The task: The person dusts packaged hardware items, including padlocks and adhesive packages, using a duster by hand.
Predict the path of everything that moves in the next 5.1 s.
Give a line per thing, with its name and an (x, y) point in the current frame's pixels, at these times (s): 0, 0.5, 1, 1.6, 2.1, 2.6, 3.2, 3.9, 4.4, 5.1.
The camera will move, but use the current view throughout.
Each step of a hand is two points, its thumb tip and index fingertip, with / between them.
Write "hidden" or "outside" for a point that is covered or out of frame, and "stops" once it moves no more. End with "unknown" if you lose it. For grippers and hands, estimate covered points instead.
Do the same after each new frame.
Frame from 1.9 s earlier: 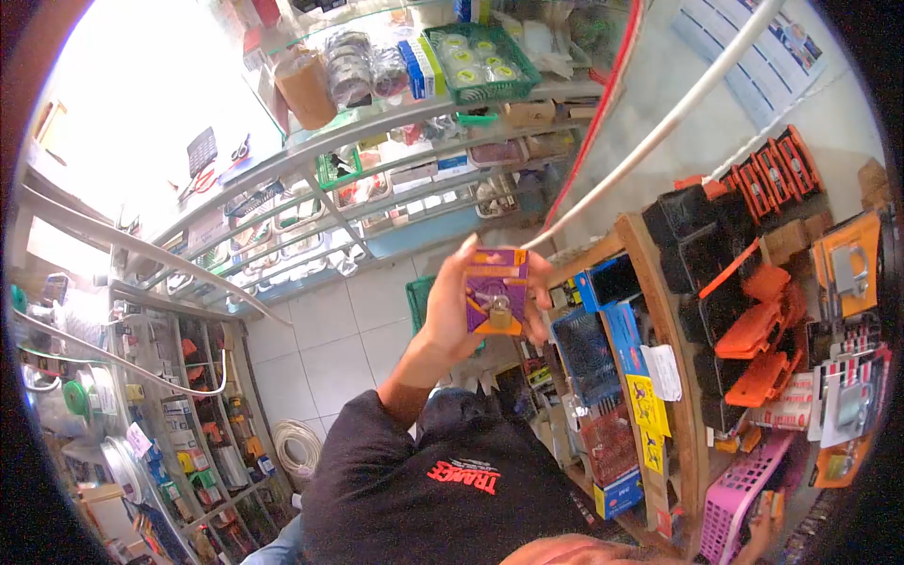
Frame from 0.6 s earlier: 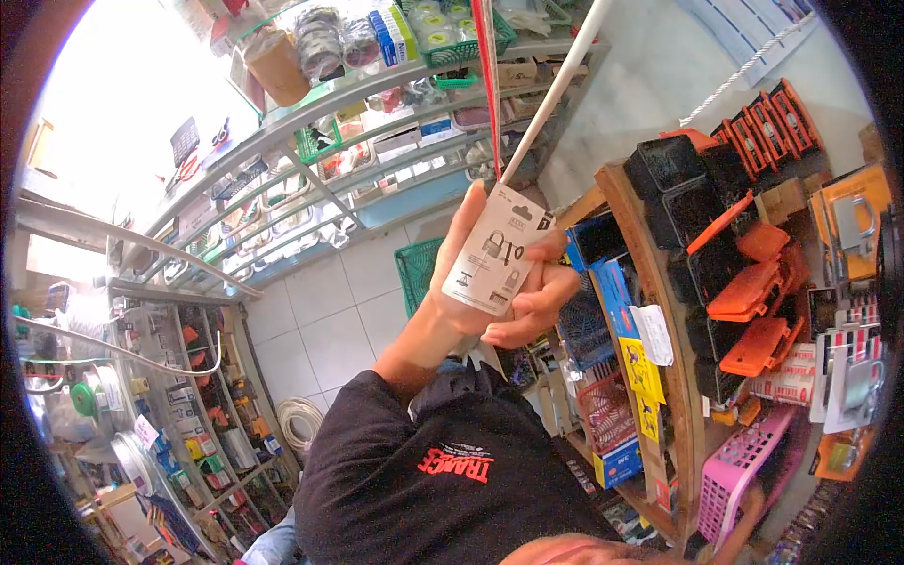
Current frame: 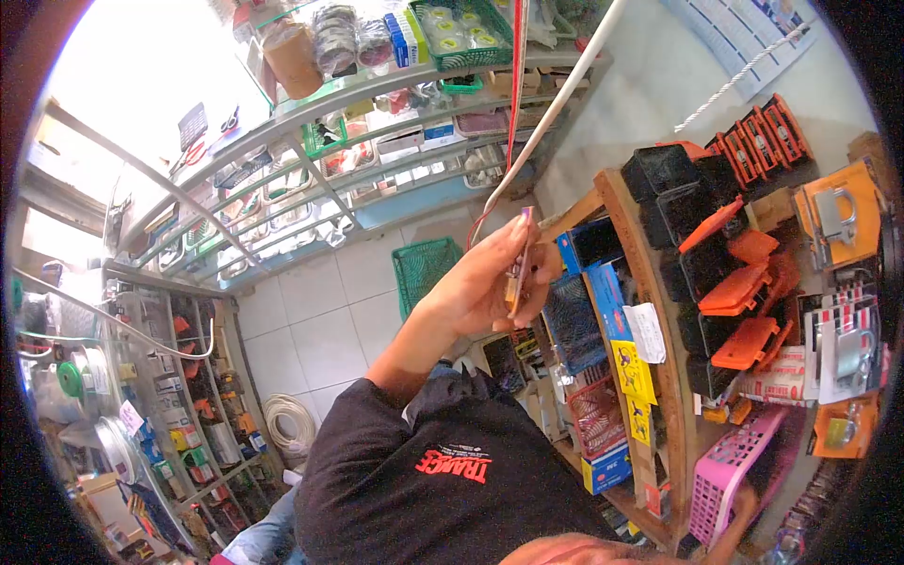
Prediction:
purple and yellow padlock package: (520, 264) (535, 287) (560, 333) (611, 318) (607, 328) (563, 309) (503, 284) (471, 257) (473, 269) hidden
black feather duster with pink handle: (767, 466) (767, 466) (758, 483) (727, 551) (663, 493) (547, 348) (555, 313) (542, 297) (543, 309) (497, 316)
left hand: (513, 217)/(533, 240) (526, 254)/(547, 249) (557, 298)/(580, 294) (592, 263)/(652, 273) (587, 276)/(653, 303) (532, 291)/(606, 283) (474, 258)/(564, 244) (445, 224)/(513, 211) (435, 228)/(519, 229) (469, 232)/(520, 222)
right hand: (747, 497)/(758, 483) (761, 506)/(765, 497) (752, 531)/(756, 525) outside/(671, 559) (609, 519)/(613, 526) (567, 464)/(577, 448) (564, 440)/(569, 419) (553, 414)/(548, 420) (548, 425)/(546, 411) (550, 420)/(549, 408)

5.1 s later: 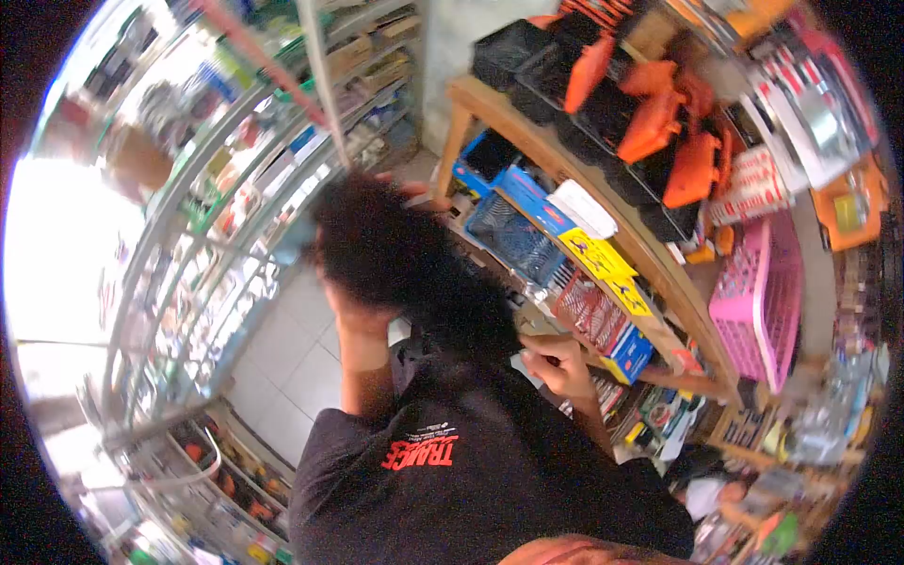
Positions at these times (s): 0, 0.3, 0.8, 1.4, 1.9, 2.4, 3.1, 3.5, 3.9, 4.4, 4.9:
black feather duster with pink handle: (421, 275) (420, 277) (461, 255) (436, 276) (458, 255) (472, 261) (477, 248) (445, 260) (432, 265) (432, 287) (450, 279)
left hand: (322, 213)/(366, 173) (341, 199)/(394, 162) (338, 187)/(396, 161) (357, 180)/(417, 155) (345, 186)/(397, 160) (323, 194)/(395, 159) (343, 190)/(418, 160) (361, 192)/(430, 167) (326, 204)/(404, 170) (317, 208)/(399, 175) (349, 214)/(427, 189)
right hand: (531, 347)/(523, 336) (537, 349)/(529, 332) (546, 349)/(537, 334) (546, 353)/(538, 336) (544, 355)/(537, 345) (537, 363)/(531, 343) (536, 360)/(530, 355) (532, 359)/(524, 344) (514, 350)/(507, 342) (514, 364)/(508, 356) (512, 362)/(511, 370)

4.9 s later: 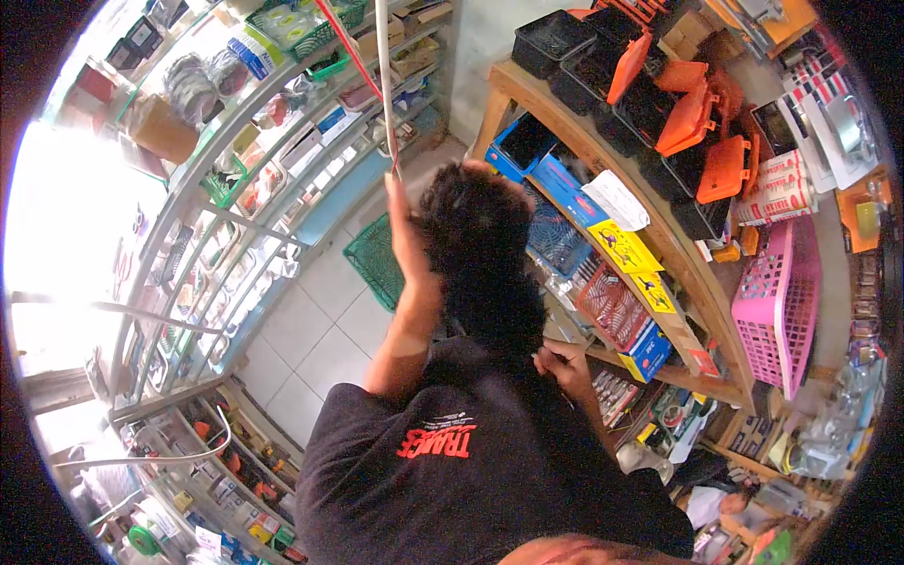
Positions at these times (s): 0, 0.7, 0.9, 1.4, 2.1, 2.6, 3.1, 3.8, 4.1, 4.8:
purple and yellow padlock package: (412, 188) (421, 202) hidden hidden hidden hidden hidden (480, 182) (470, 173) (446, 153)
black feather duster with pink handle: (483, 261) (493, 250) (471, 273) (510, 257) (526, 234) (501, 228) (521, 215) (552, 218) (524, 232) (489, 254)
left hand: (395, 183)/(476, 164) (387, 180)/(458, 155) (403, 179)/(483, 161) (463, 152)/(531, 149) (464, 132)/(560, 131) (500, 176)/(569, 171) (504, 183)/(570, 186) (432, 139)/(505, 129) (402, 134)/(501, 126) (392, 135)/(489, 125)
right hand: (541, 349)/(538, 357) (563, 356)/(558, 347) (566, 360)/(560, 356) (590, 363)/(582, 348) (580, 348)/(578, 328) (568, 336)/(560, 327) (563, 326)/(557, 316) (581, 336)/(576, 337) (582, 344)/(580, 330) (578, 347)/(575, 333)

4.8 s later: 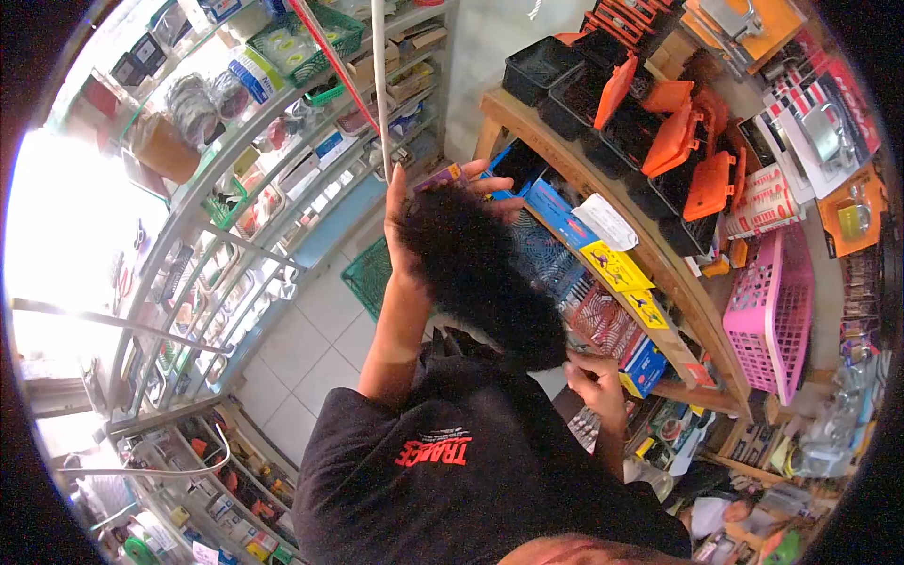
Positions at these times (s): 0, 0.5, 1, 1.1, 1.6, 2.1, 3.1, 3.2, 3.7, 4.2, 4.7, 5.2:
purple and yellow padlock package: (441, 184) (447, 216) (454, 213) (455, 213) (462, 211) (479, 194) hidden hidden (551, 233) (622, 261) (580, 258) (644, 287)
black feather duster with pink handle: (483, 278) (509, 267) (505, 267) (508, 258) (504, 279) (500, 281) (494, 267) (504, 269) (754, 355) (791, 347) (785, 333) (784, 341)
left hand: (390, 167)/(480, 156) (421, 173)/(486, 162) (429, 177)/(498, 178) (435, 183)/(504, 179) (444, 175)/(515, 182) (442, 174)/(517, 178) (477, 203)/(544, 212) (485, 206)/(550, 215) (534, 187)/(572, 200) (619, 220)/(642, 236) (581, 226)/(598, 231) (658, 269)/(659, 272)
right hand: (571, 365)/(567, 352) (560, 358)/(561, 368) (550, 356)/(554, 372) (550, 353)/(554, 370) (546, 372)/(543, 375) (554, 368)/(553, 381) (564, 360)/(556, 365) (577, 363)/(572, 371) (727, 443)/(732, 434) (803, 408)/(807, 387) (811, 388)/(806, 378) (793, 422)/(806, 409)

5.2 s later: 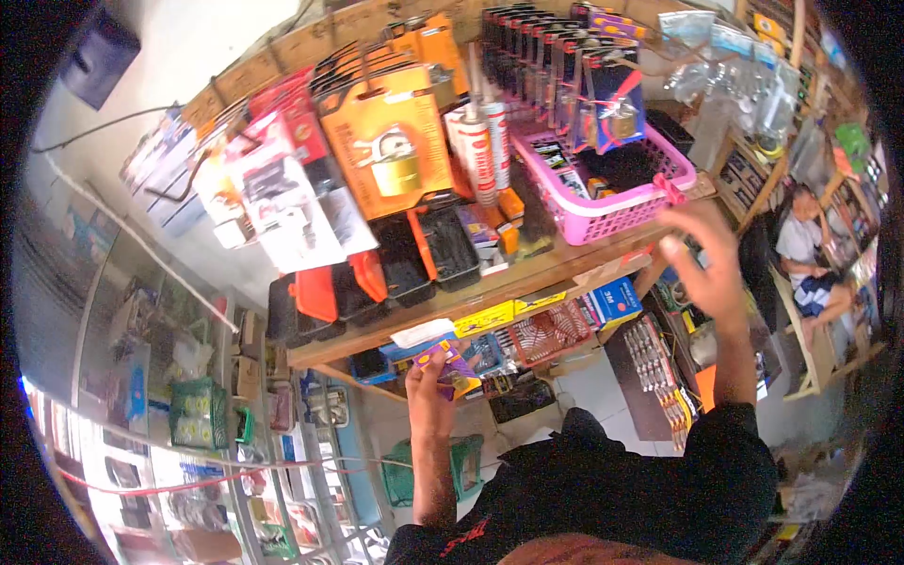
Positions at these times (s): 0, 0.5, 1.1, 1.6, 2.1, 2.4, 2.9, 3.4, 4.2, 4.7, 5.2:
purple and yellow padlock package: (448, 369) (614, 322) (719, 153) (696, 76) (683, 95) (671, 91) (656, 73) (634, 60) (623, 58) stops
left hand: (437, 352)/(448, 344) (601, 310)/(605, 299) (720, 180)/(709, 167) (729, 103)/(703, 73) (704, 117)/(680, 71) (690, 116)/(664, 61) (672, 111)/(649, 53) (655, 101)/(624, 52) (665, 125)/(624, 70) (650, 198)/(630, 164) (626, 218)/(615, 202)
right hand: (672, 245)/(668, 217) (636, 344)/(627, 318) (753, 171)/(728, 147) (735, 85)/(705, 77) (757, 220)/(747, 144) (693, 311)/(673, 283) (693, 325)/(662, 306) (707, 314)/(677, 296) (698, 318)/(670, 304) (721, 307)/(690, 292) (599, 139)/(597, 140)

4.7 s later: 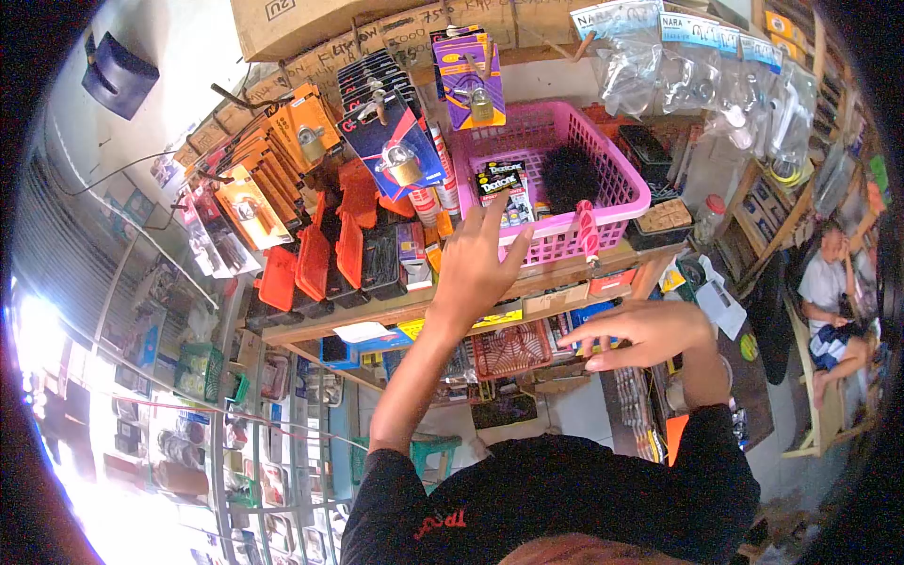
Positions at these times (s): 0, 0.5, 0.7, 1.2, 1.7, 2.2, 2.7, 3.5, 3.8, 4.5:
black feather duster with pink handle: (572, 181) (572, 181) (572, 181) (572, 181) (572, 181) (572, 181) (572, 181) (572, 181) (559, 182) (639, 234)
Dextone epoxy adhesive package: (504, 194) (504, 194) (504, 194) (495, 202) (490, 152) (451, 193) (475, 302) (312, 363) (292, 373) (314, 349)
left hand: (526, 233)/(505, 195) (513, 250)/(504, 234) (505, 253)/(499, 235) (505, 253)/(498, 234) (494, 253)/(483, 228) (474, 246)/(498, 228) (516, 345)/(526, 312) (360, 373)/(347, 355) (338, 381)/(326, 366) (350, 364)/(350, 349)
right hand: (594, 368)/(566, 342) (519, 164)/(526, 163) (515, 183)/(519, 174) (513, 191)/(513, 181) (547, 113)/(543, 118) (611, 155)/(595, 153) (580, 238)/(574, 230) (604, 203)/(600, 206) (548, 209)/(551, 195) (587, 367)/(583, 376)

